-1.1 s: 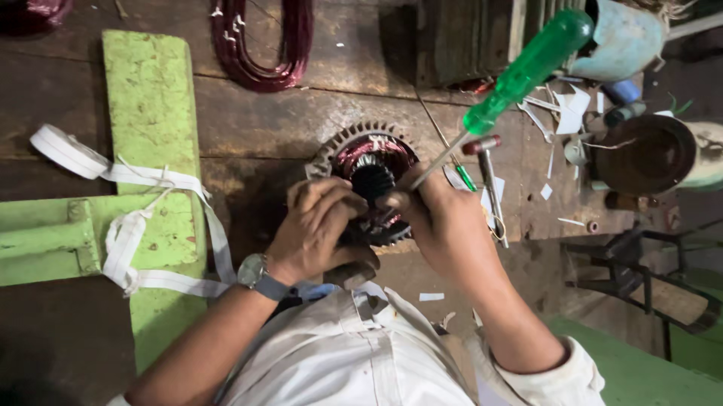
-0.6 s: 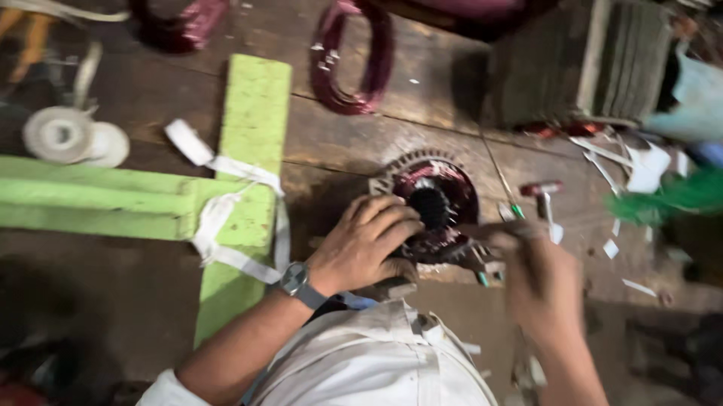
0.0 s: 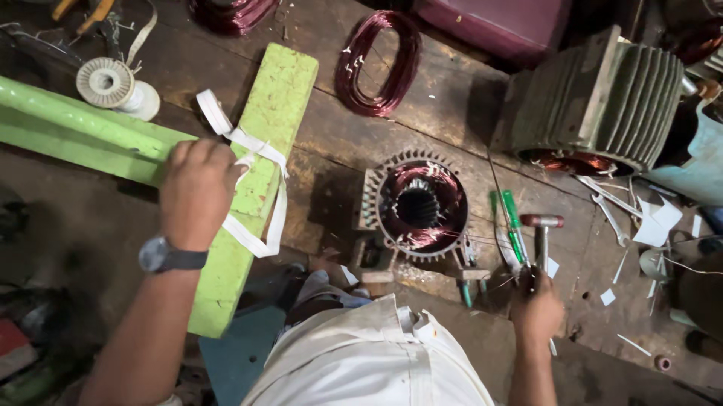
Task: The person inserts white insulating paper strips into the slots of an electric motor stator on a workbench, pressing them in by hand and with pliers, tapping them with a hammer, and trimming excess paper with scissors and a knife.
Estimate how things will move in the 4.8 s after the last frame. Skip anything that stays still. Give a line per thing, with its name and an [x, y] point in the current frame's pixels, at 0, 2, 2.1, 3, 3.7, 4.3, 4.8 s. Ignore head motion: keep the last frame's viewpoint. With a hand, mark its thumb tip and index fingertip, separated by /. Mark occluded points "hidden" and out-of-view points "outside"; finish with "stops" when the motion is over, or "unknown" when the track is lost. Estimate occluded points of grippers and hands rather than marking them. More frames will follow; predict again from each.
white cotton tape roll: [254, 149] hidden hidden [279, 159] [266, 151] [265, 156] [261, 147]
teal-handled long-nose pliers: [468, 276] [468, 276] [468, 276] [561, 371] [478, 322] [469, 282] [480, 310]
right hand: [524, 268]/[532, 266] outside [579, 344]/[571, 326] [558, 390]/[545, 332] [462, 324]/[476, 293] [495, 317]/[462, 252] [513, 329]/[475, 277]

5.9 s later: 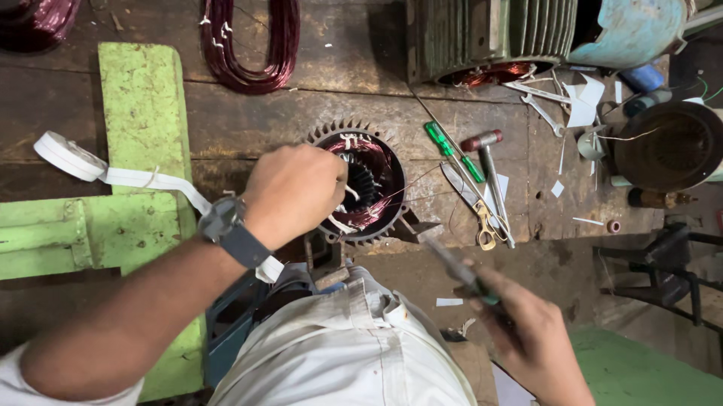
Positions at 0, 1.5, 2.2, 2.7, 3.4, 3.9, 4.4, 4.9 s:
white cotton tape roll: [181, 186] [170, 184] [173, 185] [186, 197] [237, 216] [271, 230] [260, 230] [265, 211]
teal-handled long-nose pliers: [477, 284] [432, 241] [446, 267] [411, 283] [490, 285] [469, 208] stops
left hand: [336, 187]/[336, 188] [350, 209]/[364, 208] [361, 201]/[345, 202] [365, 244]/[376, 225] [405, 261]/[408, 245] [446, 245]/[443, 238] [421, 245]/[423, 228] [398, 244]/[394, 215]
right hand: [478, 310]/[477, 271] [481, 278]/[432, 230] [469, 296]/[444, 256] [415, 300]/[405, 281] [509, 311]/[505, 282] [479, 278]/[474, 257] [483, 248]/[484, 239] [470, 265]/[473, 249]

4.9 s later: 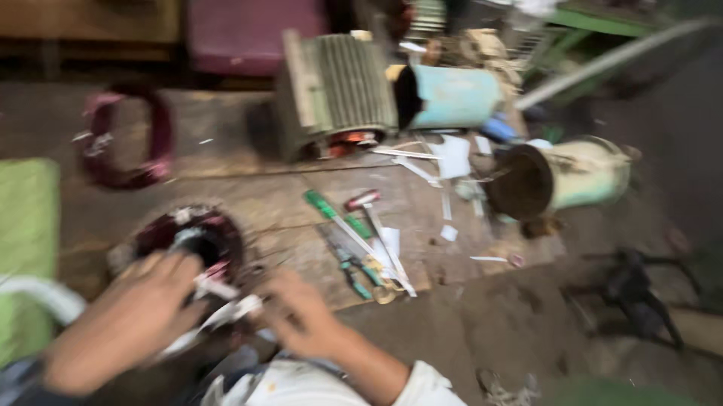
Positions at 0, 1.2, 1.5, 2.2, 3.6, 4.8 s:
white cotton tape roll: [51, 295] [48, 293] [53, 292] [9, 290] outside outside
red-headed hammer with metal handle: [374, 226] [374, 226] [378, 224] [431, 208] [319, 236] [257, 304]
left hand: [192, 307]/[187, 279] [209, 239]/[186, 255] [208, 286]/[192, 272] [121, 304]/[133, 288] [122, 325]/[109, 310] [127, 328]/[115, 304]
right hand: [262, 316]/[261, 299] [277, 339]/[265, 323] [354, 278]/[346, 265] [389, 256]/[394, 232] [211, 245]/[215, 212] [233, 324]/[234, 299]

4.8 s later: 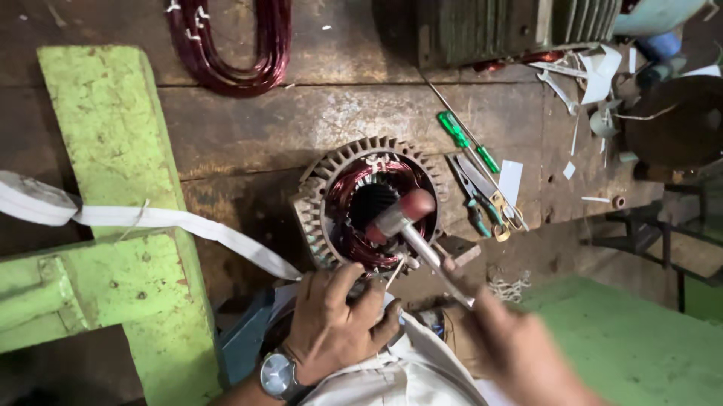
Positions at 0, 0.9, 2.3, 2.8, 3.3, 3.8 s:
white cotton tape roll: [192, 223] [192, 223] [248, 259] [260, 256] [280, 259] [277, 270]
red-headed hammer with metal handle: [424, 248] [450, 225] [490, 179] stops
left hand: [395, 309]/[376, 283] [394, 310]/[369, 290] [459, 286]/[448, 288] [512, 280]/[477, 288] [465, 237]/[452, 245] [467, 300]/[470, 298]
right hand: [493, 308]/[484, 279] [558, 283]/[526, 259] [521, 256]/[530, 242] [461, 290]/[459, 283] [477, 325]/[466, 316] [549, 295]/[517, 297]

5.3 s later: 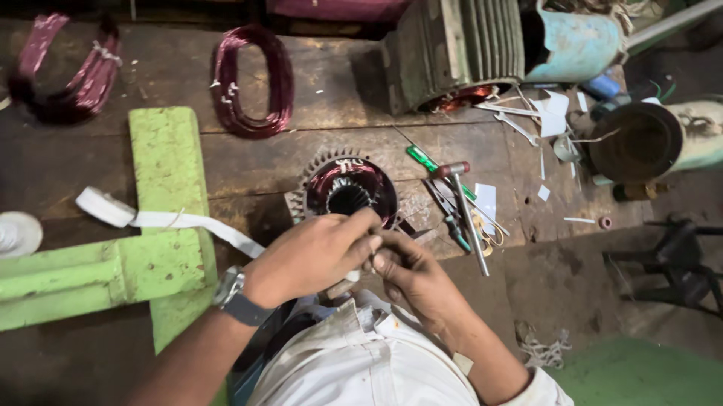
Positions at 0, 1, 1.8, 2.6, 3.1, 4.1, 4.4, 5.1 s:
white cotton tape roll: [209, 224] [210, 227] [219, 227] [255, 227] [276, 236] [277, 245] [278, 246] [260, 243]
brass-handled scissors: [476, 222] [476, 222] [476, 222] [483, 226] [477, 218] [448, 291] [395, 251] [518, 243]
left hand: [378, 247]/[374, 231] [359, 261]/[369, 249] [375, 242]/[358, 229] [426, 249]/[434, 235] [450, 250]/[451, 233] [430, 270]/[419, 267] [424, 281]/[417, 285] [178, 334]/[162, 321]
right hand: [375, 263]/[368, 241] [385, 247]/[391, 254] [393, 247]/[393, 244] [509, 240]/[510, 234] [515, 248]/[515, 234] [536, 323]/[500, 328] [488, 274]/[444, 303] [534, 266]/[528, 252]

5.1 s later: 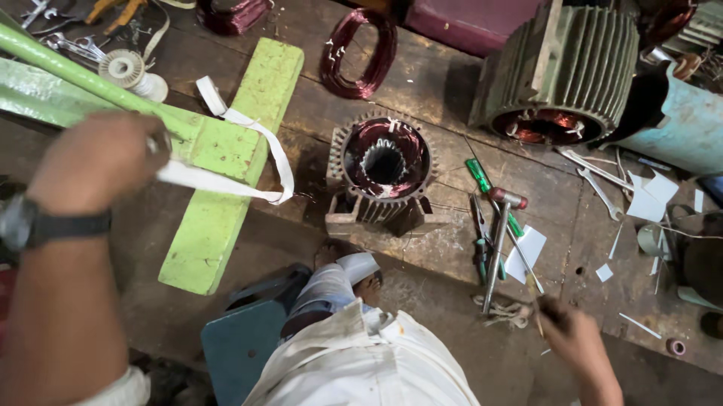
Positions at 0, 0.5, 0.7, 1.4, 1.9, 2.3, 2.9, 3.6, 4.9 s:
white cotton tape roll: [275, 152] [249, 126] [249, 126] [133, 13] [174, 68] stops
brass-handled scissors: [535, 302] [531, 242] stops
left hand: [160, 143]/[157, 131] [314, 193]/[305, 161] [266, 180]/[266, 174] [167, 42]/[163, 26] [233, 176]/[230, 171] [277, 121]/[265, 127] [304, 133]/[301, 140] [311, 132]/[325, 127] [310, 130]/[317, 128]
right hand: [529, 312]/[532, 298] [537, 256]/[549, 251] [550, 239]/[562, 236] [491, 211]/[496, 205] [295, 162]/[298, 144] [369, 155]/[355, 168] [379, 179]/[368, 167] [378, 175]/[365, 171] [320, 160]/[323, 132]

